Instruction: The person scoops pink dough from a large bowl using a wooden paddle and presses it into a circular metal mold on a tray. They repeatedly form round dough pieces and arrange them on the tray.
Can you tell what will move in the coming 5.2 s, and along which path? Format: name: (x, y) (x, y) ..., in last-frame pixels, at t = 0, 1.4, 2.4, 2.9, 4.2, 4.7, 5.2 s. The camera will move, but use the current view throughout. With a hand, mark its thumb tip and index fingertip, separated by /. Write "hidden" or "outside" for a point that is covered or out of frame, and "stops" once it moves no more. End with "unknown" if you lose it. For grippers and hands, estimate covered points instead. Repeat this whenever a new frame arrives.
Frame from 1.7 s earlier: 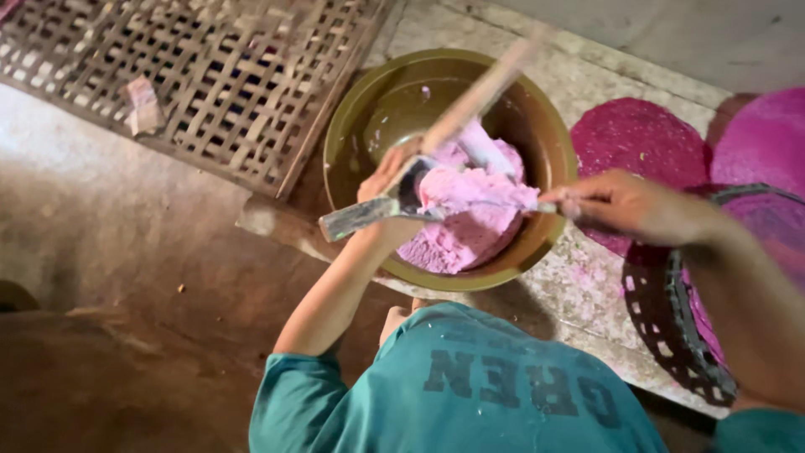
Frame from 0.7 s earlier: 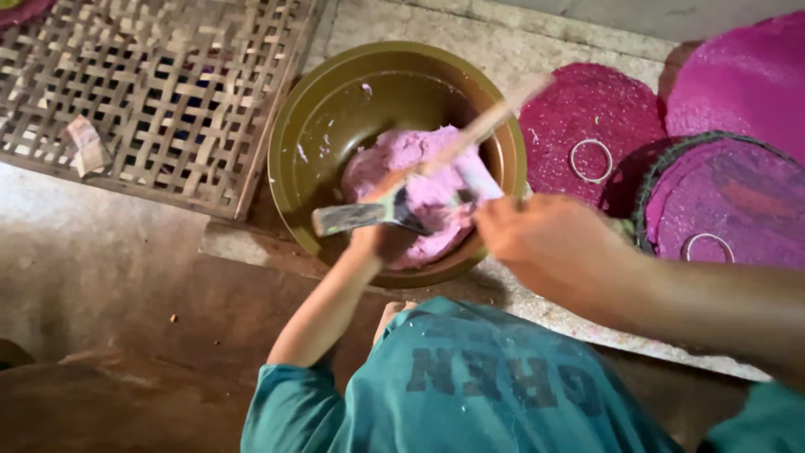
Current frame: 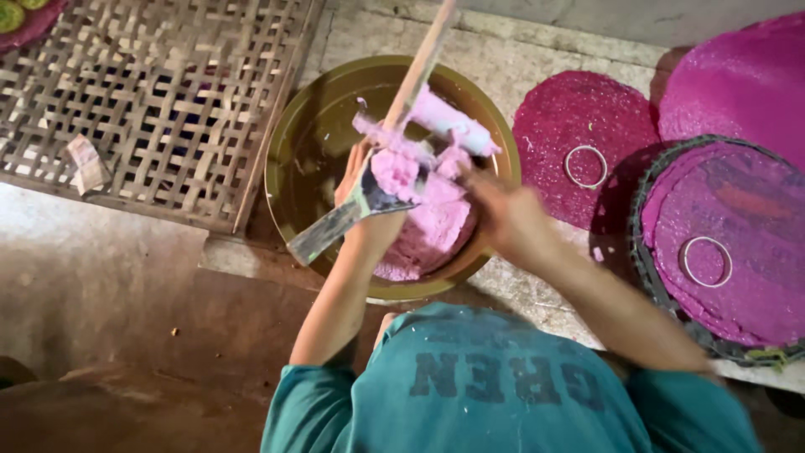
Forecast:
wooden lever dough press with brass nozzle: (384, 180) (469, 214) (767, 356) outside (740, 267) (744, 264) (738, 268)
thin dough spatula: (440, 166) hidden (476, 230) stops
metal ring mold: (707, 262) (707, 262) (739, 283) (744, 287) (700, 273) stops
left hand: (402, 175)/(387, 145) (449, 255)/(469, 228) (746, 383)/(764, 357) (691, 269)/(681, 253) (674, 169)/(694, 180) (677, 177)/(694, 188) (683, 179)/(704, 191)
right hand: (477, 202)/(456, 159) (575, 210)/(552, 120) outside outside (790, 318)/(745, 351) (799, 305)/(760, 316) (786, 311)/(757, 351)

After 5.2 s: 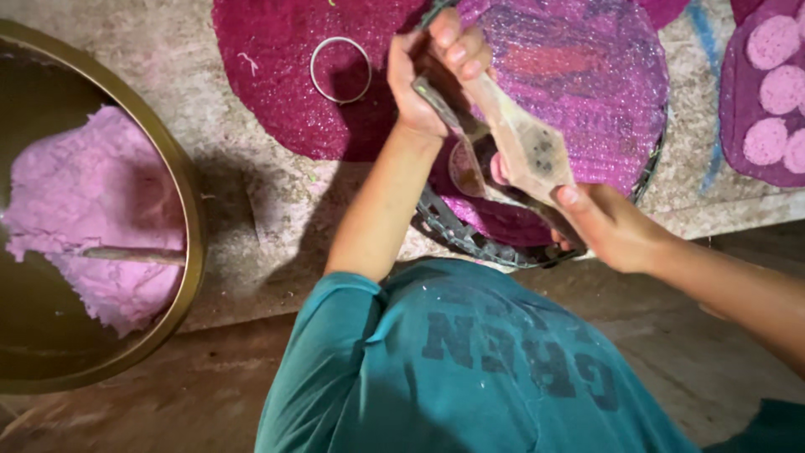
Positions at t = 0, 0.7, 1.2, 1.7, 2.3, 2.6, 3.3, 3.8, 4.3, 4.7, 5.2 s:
wooden lever dough press with brass nozzle: (509, 148) (513, 145) (658, 179) (687, 175) (564, 108) (549, 51) (521, 24) (528, 35) (516, 16) (675, 44) (765, 178)
metal ring mold: (475, 169) (475, 169) (481, 157) (495, 69) (493, 79) (493, 79) (493, 79) (493, 79) (493, 79) (490, 72) (541, 0)
left hand: (415, 35)/(440, 51) outside/(471, 7) (474, 192)/(479, 104) (491, 112)/(483, 10) outside outside outside outside outside (513, 86)/(474, 9) (602, 72)/outside
right hand: (565, 185)/(553, 228) (559, 183)/(511, 180) (679, 256)/(610, 195) (705, 251)/(636, 202) (614, 162)/(568, 202) (614, 67)/(598, 128) (569, 47)/(570, 60) (575, 48)/(581, 90) (564, 37)/(553, 33) (692, 131)/(615, 108) (733, 242)/(682, 213)

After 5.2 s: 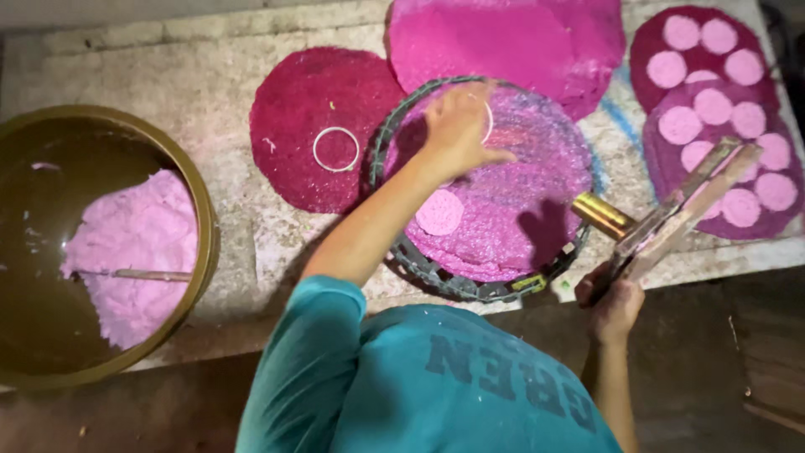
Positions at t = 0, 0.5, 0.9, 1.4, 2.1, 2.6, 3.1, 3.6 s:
wooden lever dough press with brass nozzle: (648, 237) (502, 376) outside outside outside outside outside outside
thin dough spatula: (148, 274) (148, 274) (148, 274) (148, 274) (21, 249) (84, 252) (7, 283) outside
metal ring mold: (470, 120) (428, 105) stops
lump of pink dough: (133, 254) (133, 254) (133, 254) (133, 254) (133, 254) (133, 254) outside outside
left hand: (512, 161)/(490, 75) (485, 397)/(512, 362) (293, 435)/(325, 403) outside/(36, 323) outside outside outside outside
right hand: (634, 287)/(601, 270) (538, 326)/(547, 313) outside/(433, 452) (12, 213)/outside (48, 265)/(55, 253) (3, 275)/(10, 275) outside outside

